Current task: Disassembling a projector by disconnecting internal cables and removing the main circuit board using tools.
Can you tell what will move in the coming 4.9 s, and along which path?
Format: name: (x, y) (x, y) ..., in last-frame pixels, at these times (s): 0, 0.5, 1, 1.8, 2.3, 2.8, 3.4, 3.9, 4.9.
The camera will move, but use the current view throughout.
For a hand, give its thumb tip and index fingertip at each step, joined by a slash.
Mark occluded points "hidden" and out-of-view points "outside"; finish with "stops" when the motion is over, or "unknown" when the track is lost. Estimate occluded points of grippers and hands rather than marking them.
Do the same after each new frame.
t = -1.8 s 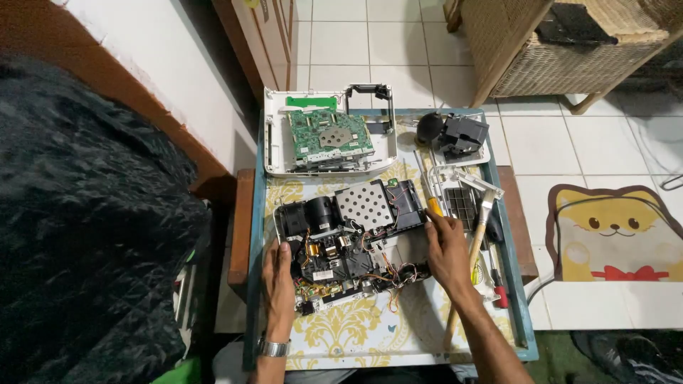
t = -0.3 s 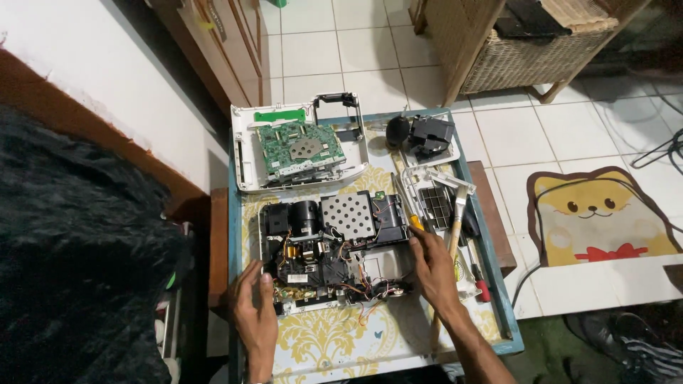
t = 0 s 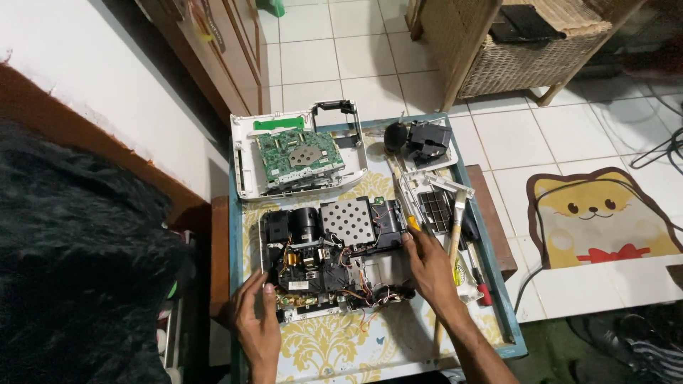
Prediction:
yellow-handled screwdriver: (412, 222) (444, 220) (440, 222) (443, 233) stops
left hand: (269, 288)/(267, 275) (288, 293)/(285, 276) (348, 302)/(346, 289) (356, 305)/(358, 293) (364, 307)/(360, 298) (357, 306)/(356, 305) (364, 298)/(360, 292) (355, 305)/(350, 291) (362, 327)/(365, 310)
right hand: (407, 241)/(410, 226) (430, 236)/(434, 222) (422, 240)/(433, 226) (367, 303)/(370, 288) (381, 302)/(374, 297) (363, 294)/(385, 307) (368, 293)/(366, 288) (367, 279)/(368, 279) (405, 302)/(399, 296)

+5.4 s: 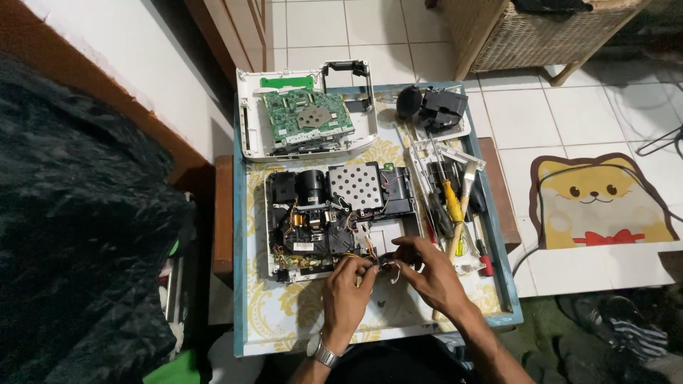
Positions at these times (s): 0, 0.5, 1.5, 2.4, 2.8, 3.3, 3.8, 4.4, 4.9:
right hand: (398, 266)/(397, 243) (399, 266)/(395, 255) (401, 263)/(398, 254) (402, 263)/(399, 255) (387, 273)/(392, 258) (380, 269)/(386, 255) (384, 272)/(389, 256) (388, 260)/(386, 251) (386, 265)/(387, 260)

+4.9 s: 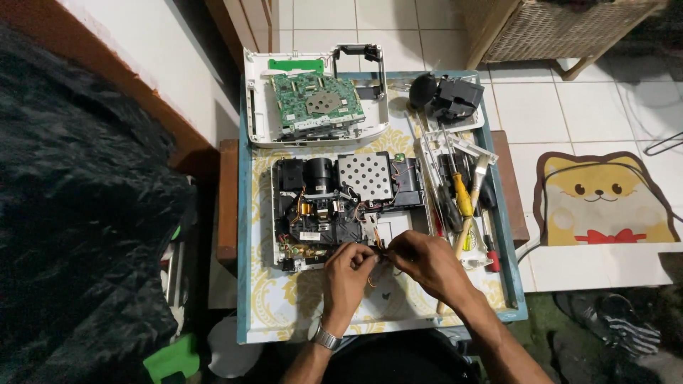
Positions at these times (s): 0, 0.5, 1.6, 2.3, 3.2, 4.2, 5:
right hand: (392, 258)/(392, 253) (384, 246)/(383, 241) (377, 240)/(377, 231) (373, 291)/(373, 264) (392, 254)/(391, 251) stops

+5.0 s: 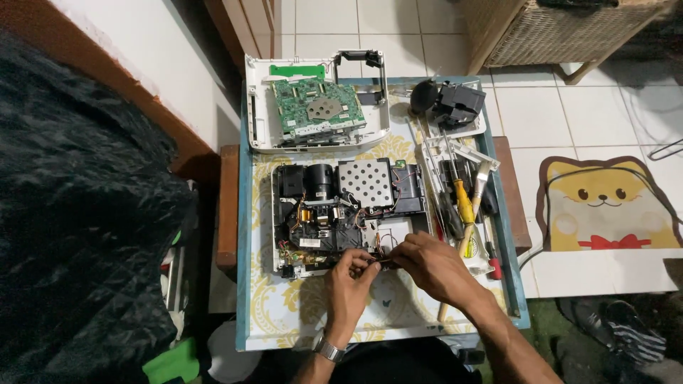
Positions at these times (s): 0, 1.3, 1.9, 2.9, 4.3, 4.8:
right hand: (397, 261)/(395, 259) (383, 257)/(396, 263) (375, 256)/(394, 257) (387, 259)/(398, 261) (396, 265)/(395, 262) (389, 263)/(390, 261)

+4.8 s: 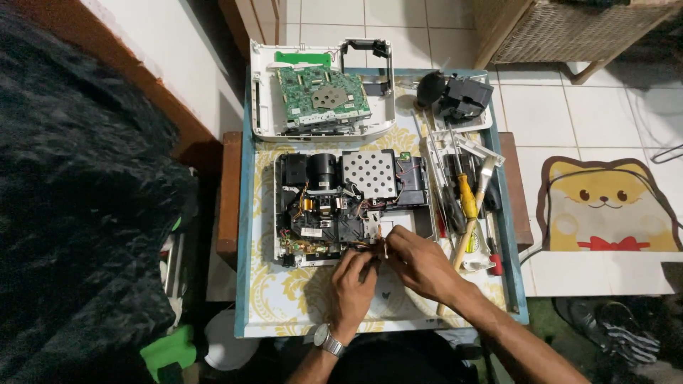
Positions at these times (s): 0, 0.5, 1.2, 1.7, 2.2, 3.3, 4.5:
left hand: (373, 264)/(373, 256) (374, 256)/(376, 258) (373, 257)/(372, 258) (375, 259)/(373, 256) (368, 266)/(367, 260) (374, 256)/(369, 252) (379, 251)/(377, 248)
right hand: (388, 255)/(390, 253) (388, 253)/(403, 259) (396, 260)/(387, 253) (392, 256)/(401, 257) (392, 248)/(402, 250) (381, 255)/(390, 251) (390, 243)/(402, 244)

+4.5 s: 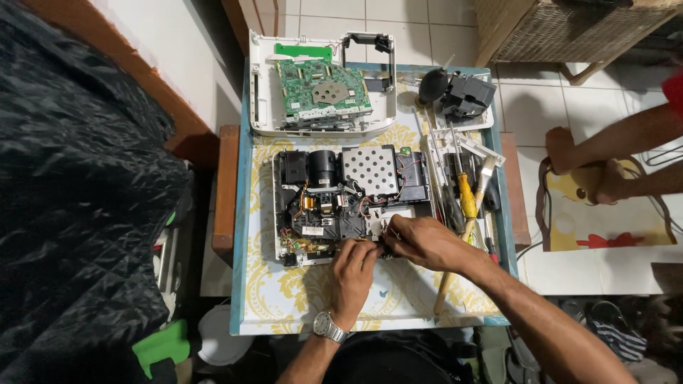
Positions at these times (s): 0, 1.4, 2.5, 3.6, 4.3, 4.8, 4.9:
open projector chassis: (352, 206) (351, 205) (347, 211) (338, 214) stops
left hand: (378, 251)/(375, 248) (266, 214)/(267, 197) (254, 217)/(261, 203) (254, 219)/(257, 205) stops
right hand: (389, 243)/(400, 243) (431, 204)/(431, 187) (440, 207)/(425, 189) (412, 208)/(417, 194) (416, 204)/(416, 199) (434, 211)/(430, 210) (427, 210)/(430, 207)

